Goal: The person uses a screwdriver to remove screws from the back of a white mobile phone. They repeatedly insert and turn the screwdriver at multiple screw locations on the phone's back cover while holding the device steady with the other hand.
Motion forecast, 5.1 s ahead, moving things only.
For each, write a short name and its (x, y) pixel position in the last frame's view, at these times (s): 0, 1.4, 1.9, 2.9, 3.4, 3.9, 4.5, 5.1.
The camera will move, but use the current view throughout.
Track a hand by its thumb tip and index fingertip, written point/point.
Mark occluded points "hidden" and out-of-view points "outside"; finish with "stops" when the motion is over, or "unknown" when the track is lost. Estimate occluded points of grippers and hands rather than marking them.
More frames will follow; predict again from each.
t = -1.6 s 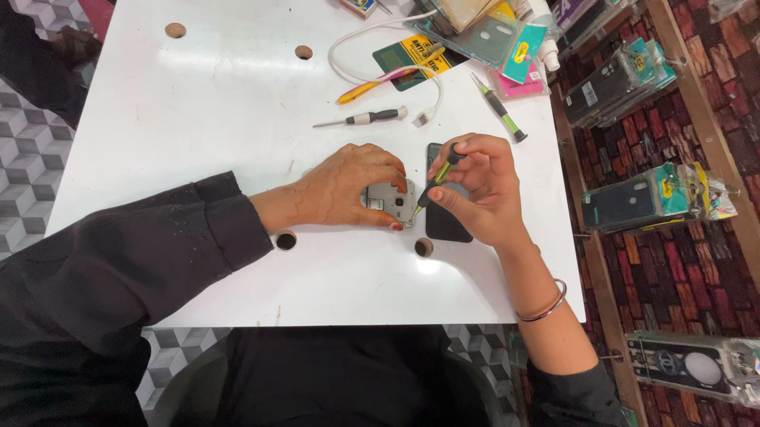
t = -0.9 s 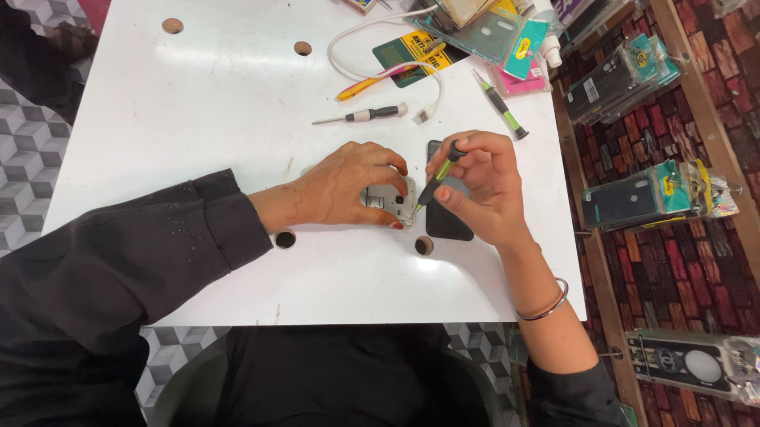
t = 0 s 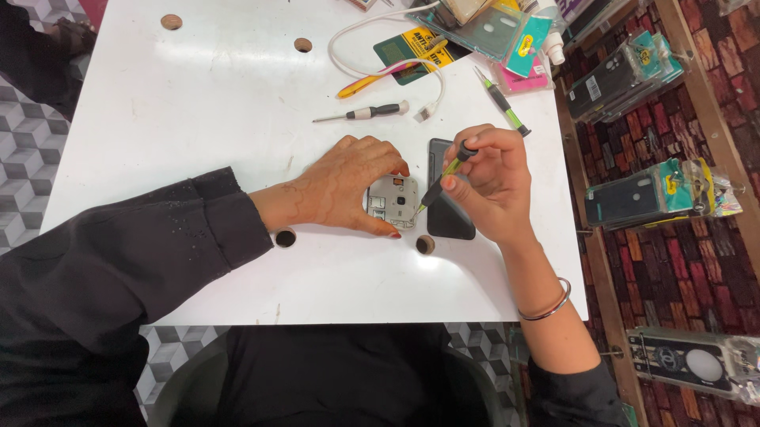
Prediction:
white mobile phone with back removed: (360, 199) (359, 198) (359, 199) (356, 178) stops
green and black screwdriver: (439, 184) (443, 195) (443, 194) (436, 171) (435, 165) stops
left hand: (390, 240)/(400, 183) (393, 238)/(400, 183) (392, 239)/(400, 184) (389, 213)/(396, 167) stops
right hand: (442, 180)/(470, 143) (461, 188)/(473, 172) (455, 189)/(471, 167) (431, 185)/(465, 143) (428, 174)/(470, 124) (422, 176)/(465, 121) (430, 180)/(466, 124) (431, 183)/(465, 132)

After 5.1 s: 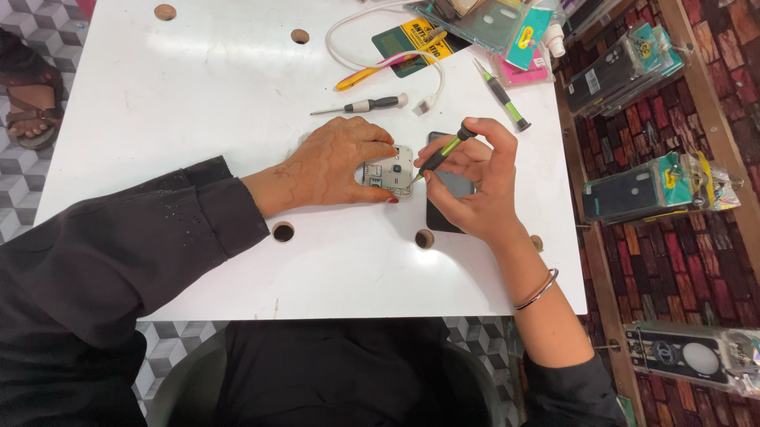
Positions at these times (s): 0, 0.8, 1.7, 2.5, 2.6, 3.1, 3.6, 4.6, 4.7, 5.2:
green and black screwdriver: (438, 157) (432, 161) (433, 156) (435, 157) (435, 158) (439, 154) (419, 165) (315, 89) stops
green and black screwdriver: (501, 95) (501, 95) (501, 95) (501, 95) (501, 95) (501, 95) (501, 95) (531, 106) (531, 106) (485, 111)
left hand: (388, 202)/(392, 157) (388, 203)/(392, 158) (387, 201)/(392, 158) (388, 202)/(392, 159) (388, 201)/(392, 158) (389, 200)/(392, 156) (406, 193)/(417, 165) (355, 197)/(373, 156) (360, 202)/(375, 161) (380, 195)/(384, 150)
right hand: (430, 175)/(466, 123) (422, 175)/(454, 132) (429, 170)/(461, 125) (425, 171)/(463, 126) (431, 165)/(465, 125) (442, 164)/(472, 122) (416, 182)/(451, 129) (561, 84)/(575, 78) (551, 85)/(571, 73) (481, 109)/(544, 78)

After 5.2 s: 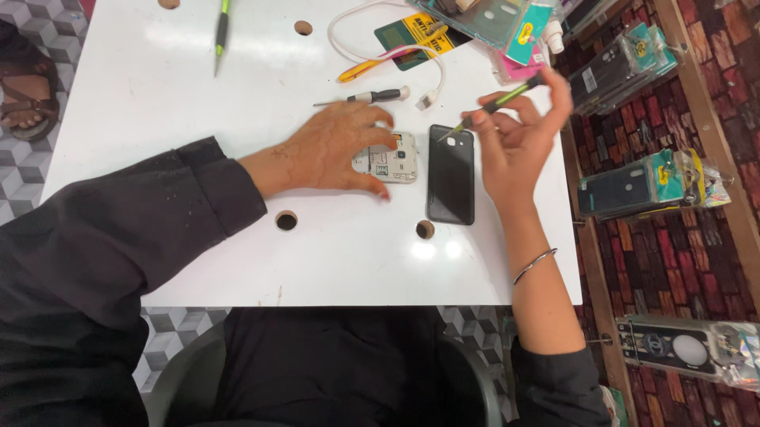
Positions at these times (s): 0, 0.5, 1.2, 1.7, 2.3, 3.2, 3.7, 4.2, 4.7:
green and black screwdriver: (490, 108) (476, 110) (475, 110) (453, 129) (452, 131) (452, 135) stops
right hand: (485, 107)/(549, 76) (462, 117)/(516, 76) (462, 119)/(515, 73) (445, 137)/(487, 84) (443, 140)/(482, 88) (442, 144)/(481, 94) (437, 152)/(477, 106) (442, 147)/(480, 102) (449, 143)/(489, 103)

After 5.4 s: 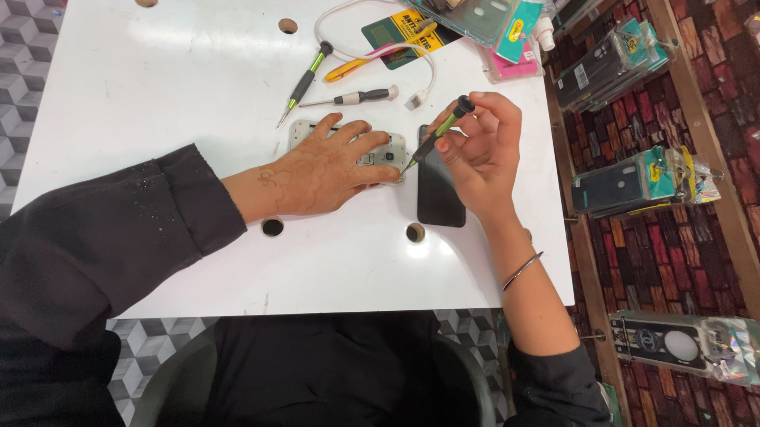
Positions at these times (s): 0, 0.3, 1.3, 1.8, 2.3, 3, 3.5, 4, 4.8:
green and black screwdriver: (432, 140) (430, 140) (433, 140) (433, 139) (434, 137) (434, 136) (435, 136) (436, 135) (425, 161)
right hand: (437, 140)/(473, 97) (437, 140)/(468, 102) (440, 139)/(471, 100) (441, 140)/(469, 102) (439, 138)/(469, 100) (438, 139)/(470, 96) (438, 137)/(475, 87) (441, 138)/(471, 94) (409, 175)/(415, 117)

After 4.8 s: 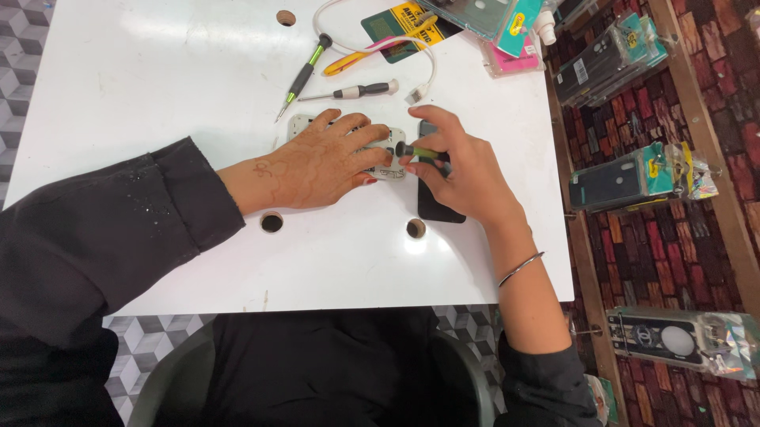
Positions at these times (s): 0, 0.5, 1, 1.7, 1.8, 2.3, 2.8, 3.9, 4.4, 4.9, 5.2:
white mobile phone with back removed: (347, 148) (347, 149) (348, 149) (351, 149) (351, 152) (356, 169) (356, 169) (356, 168) (356, 168) (353, 175) (351, 176)
green and black screwdriver: (425, 155) (416, 157) (439, 146) (504, 108) (512, 113) (452, 127) (446, 130) (437, 123) stops
left hand: (369, 187)/(387, 165) (369, 187)/(381, 165) (368, 186)/(385, 164) (374, 183)/(380, 137) (376, 184)/(380, 140) (378, 202)/(385, 159) (375, 203)/(382, 160) (374, 202)/(383, 160) (374, 203)/(380, 161) (369, 209)/(372, 171) (366, 210)/(369, 175)
right hand: (409, 169)/(416, 111) (408, 168)/(404, 139) (435, 151)/(433, 128) (501, 104)/(510, 93) (497, 104)/(530, 84) (440, 130)/(485, 108) (434, 131)/(477, 110) (420, 132)/(468, 94) (432, 129)/(472, 86) (427, 125)/(468, 80) (434, 129)/(469, 83)

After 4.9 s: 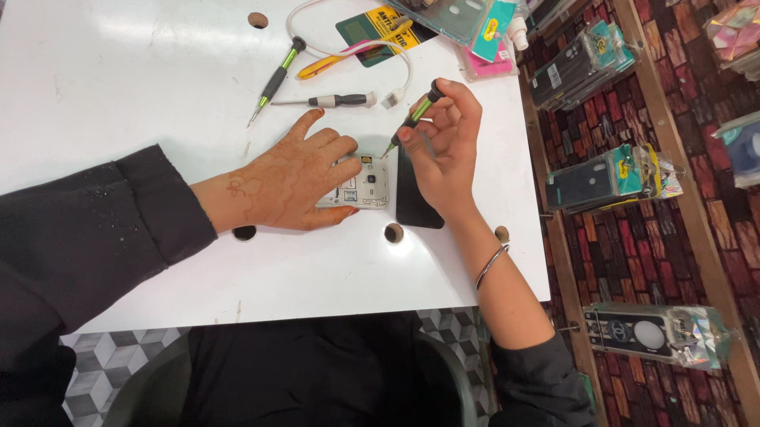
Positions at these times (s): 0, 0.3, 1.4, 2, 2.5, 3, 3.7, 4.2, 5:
right hand: (403, 130)/(441, 86) (409, 134)/(441, 89) (408, 128)/(445, 92) (417, 122)/(448, 94) (400, 134)/(445, 90) (395, 136)/(439, 87) (395, 133)/(442, 83) (404, 130)/(447, 85) (406, 130)/(448, 84)

